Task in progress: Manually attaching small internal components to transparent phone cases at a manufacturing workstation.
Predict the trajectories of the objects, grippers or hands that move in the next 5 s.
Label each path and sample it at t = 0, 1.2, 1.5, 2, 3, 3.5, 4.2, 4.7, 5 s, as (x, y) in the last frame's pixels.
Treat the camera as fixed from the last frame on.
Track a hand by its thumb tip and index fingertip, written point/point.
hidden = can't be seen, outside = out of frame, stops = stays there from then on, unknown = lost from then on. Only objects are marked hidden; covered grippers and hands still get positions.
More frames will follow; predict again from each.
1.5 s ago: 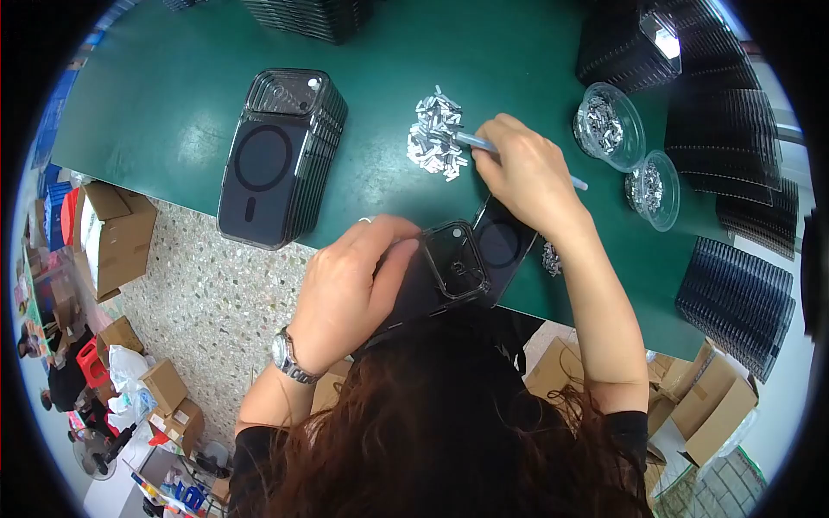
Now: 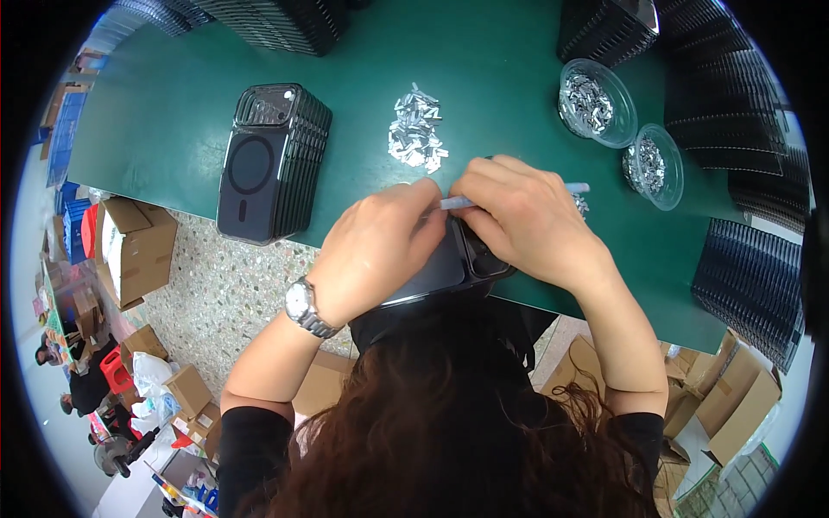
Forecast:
transparent phone case with dark back: (434, 259) (381, 161) (256, 150) (251, 160) stops
transparent phone case with dark back: (486, 226) (486, 226) (486, 226) (486, 226) (422, 177) (459, 258) (464, 277) (458, 287) (460, 291)
light blue pen-shaped tool: (512, 196) (623, 197) (621, 240) (609, 259) (613, 241) (575, 230) (546, 229) (565, 253) (562, 253)
left hand: (437, 215)/(427, 205) (382, 216)/(365, 135) (289, 168)/(229, 122) (410, 222)/(376, 127) (392, 178)/(410, 127) (454, 213)/(455, 203) (474, 232)/(465, 226) (473, 247)/(457, 242) (476, 255)/(461, 247)
right hand: (466, 212)/(467, 195) (589, 181)/(600, 154) (612, 221)/(614, 204) (590, 230)/(601, 213) (583, 218)/(585, 213) (548, 221)/(548, 208) (514, 235)/(508, 220) (512, 259)/(506, 225) (512, 262)/(509, 244)

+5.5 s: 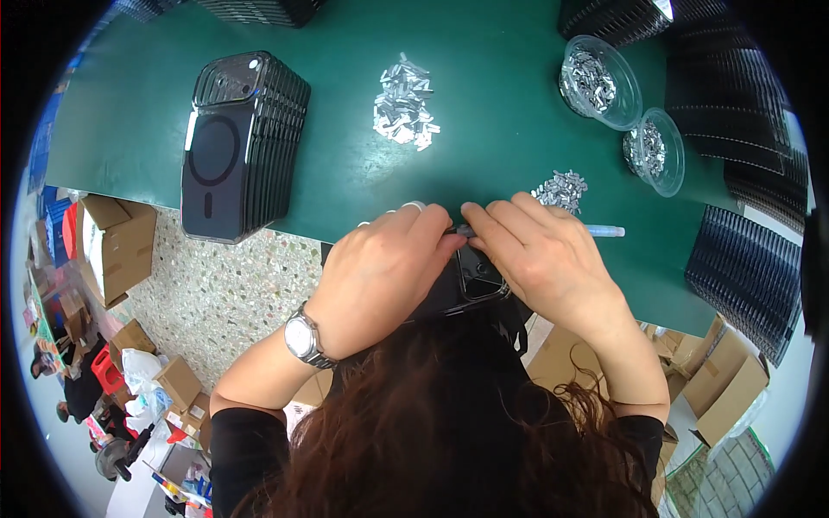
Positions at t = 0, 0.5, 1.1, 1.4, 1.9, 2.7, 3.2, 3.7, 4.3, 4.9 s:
transparent phone case with dark back: (438, 282) (410, 271) (387, 259) (397, 256) (430, 258) (443, 265) (448, 273) (454, 264) (476, 277) (483, 274)
light blue pen-shaped tool: (541, 231) (522, 219) (485, 123) (512, 119) (534, 171) (524, 196) (524, 215) (545, 224) (561, 245) (571, 232)
left hand: (453, 240)/(434, 233) (425, 232)/(407, 227) (394, 219)/(387, 214) (400, 212)/(397, 205) (433, 206)/(429, 197) (450, 212)/(435, 207) (456, 226)/(443, 216) (449, 213)/(436, 208) (457, 227)/(465, 209) (468, 235)/(455, 216)
right hand: (485, 243)/(477, 215) (464, 232)/(457, 195) (434, 114)/(448, 106) (461, 120)/(475, 121) (486, 177)/(486, 166) (480, 205)/(485, 191) (483, 228)/(481, 209) (484, 223)/(485, 208) (501, 232)/(496, 189) (507, 233)/(503, 187)

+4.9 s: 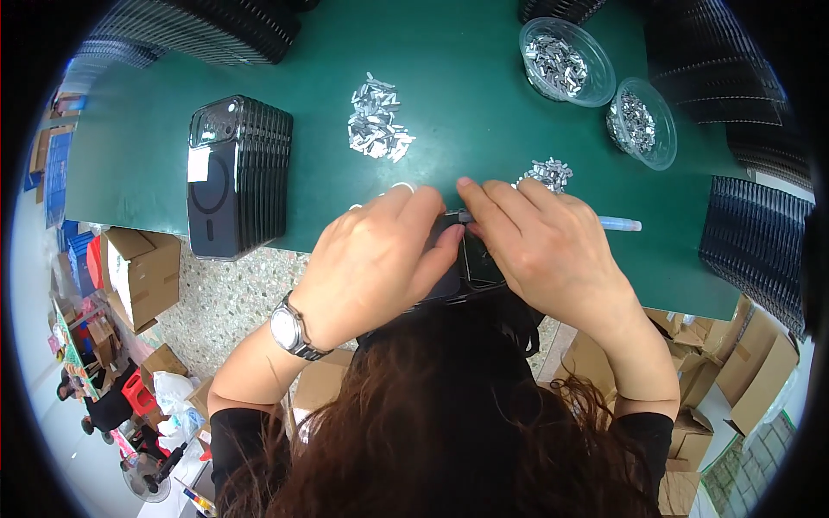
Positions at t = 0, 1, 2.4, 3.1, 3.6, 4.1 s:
transparent phone case with dark back: (444, 269) (425, 234) (207, 178) stops
transparent phone case with dark back: hidden outside outside outside (419, 190) (431, 232)
light blue pen-shaped tool: (551, 220) (566, 210) (613, 223) (610, 221) (598, 228) (606, 232)
left hand: (445, 235)/(428, 218) (414, 258)/(405, 203) (262, 191)/(152, 115) unknown
right hand: (486, 230)/(473, 184) (482, 226)/(489, 182) (583, 193)/(589, 178) (580, 191)/(589, 179) (568, 203)/(569, 195) (581, 210)/(580, 203)

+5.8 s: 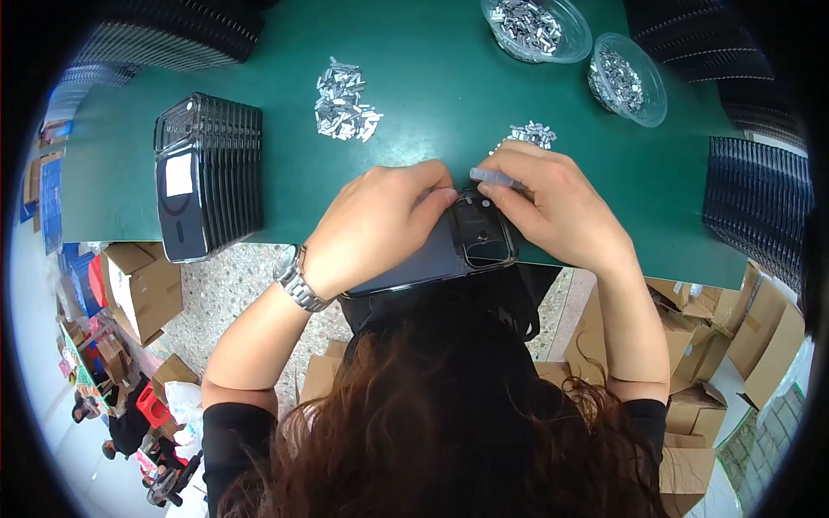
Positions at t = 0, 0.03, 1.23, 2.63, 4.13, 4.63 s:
transparent phone case with dark back: (430, 246) (430, 247) (419, 249) (410, 254) (395, 269) (391, 248)
light blue pen-shaped tool: (521, 185) (520, 186) (532, 182) (531, 192) (494, 195) (483, 196)
left hand: (448, 195)/(436, 196) (447, 196)/(436, 197) (444, 195)/(426, 203) (423, 203)/(410, 197) (400, 227)/(381, 221) (388, 227)/(376, 204)
right hand: (488, 186)/(489, 176) (488, 186)/(489, 177) (488, 195)/(482, 183) (465, 208)/(457, 178) (445, 227)/(416, 200) (441, 212)/(408, 169)

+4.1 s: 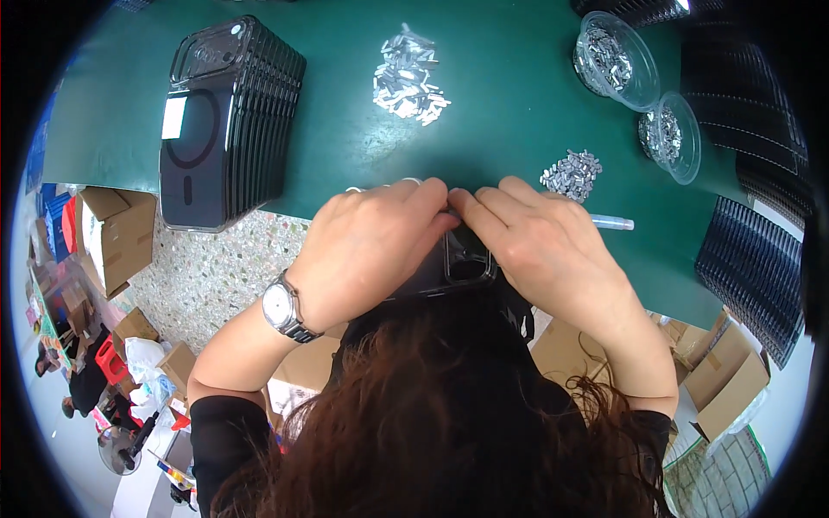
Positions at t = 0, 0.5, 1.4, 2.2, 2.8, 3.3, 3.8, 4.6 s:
transparent phone case with dark back: (425, 265) (438, 246) (443, 249) (452, 235) (451, 239) (450, 243) (447, 247) (449, 260)
light blue pen-shaped tool: (547, 215) (552, 220) (548, 191) (560, 197) (551, 202) (555, 181) (536, 178) (568, 216)
left hand: (443, 224)/(425, 213) (441, 225)/(440, 200) (457, 190)/(458, 179) (455, 171)/(460, 161) (455, 170)/(458, 159) (462, 180)/(455, 174) (468, 188)/(452, 188) (458, 210)/(452, 199)
right hand: (489, 233)/(467, 200) (502, 222)/(486, 174) (515, 190)/(518, 173) (530, 200)/(517, 179) (512, 209)/(521, 202) (518, 183)/(517, 166) (501, 183)/(499, 167) (501, 219)/(493, 184)

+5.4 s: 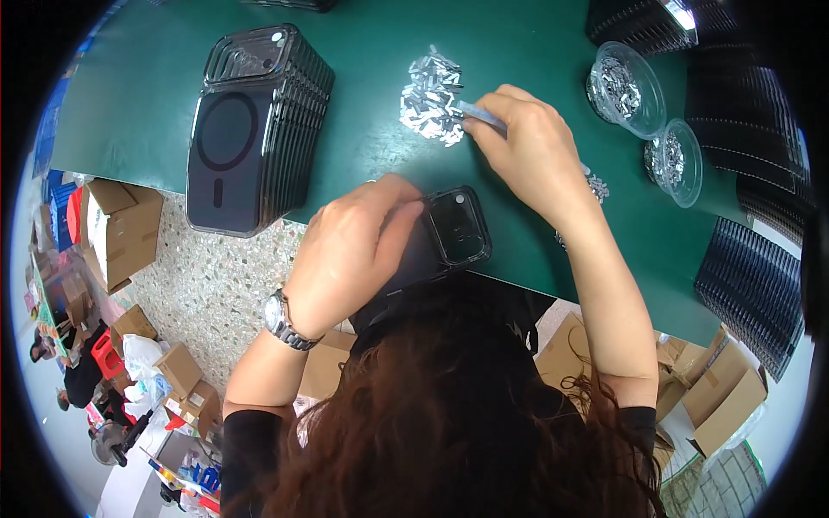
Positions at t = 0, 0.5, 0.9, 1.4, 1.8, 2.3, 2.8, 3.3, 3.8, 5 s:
transparent phone case with dark back: (414, 246) (423, 240) (442, 245) (460, 251) (474, 236) (491, 263) (493, 252) (516, 202) (448, 116) (368, 70)
light blue pen-shaped tool: (521, 136) (527, 156) (527, 184) (565, 210) (567, 208) (589, 236) (597, 222) (610, 211) (657, 193) (630, 214)
left hand: (412, 208)/(407, 201) (422, 193)/(421, 186) (445, 194)/(441, 185) (462, 202)/(454, 197) (471, 188)/(467, 182) (494, 204)/(504, 196) (496, 198)/(498, 190) (507, 200)/(506, 163) (435, 196)/(406, 84) (439, 214)/(315, 38)
right hand: (476, 122)/(477, 117) (483, 156)/(482, 144) (484, 196)/(479, 180) (499, 211)/(501, 186) (505, 198)/(506, 174) (527, 219)/(531, 178) (535, 214)/(539, 180) (552, 194)/(567, 180) (634, 175)/(658, 146) (610, 180)/(616, 159)

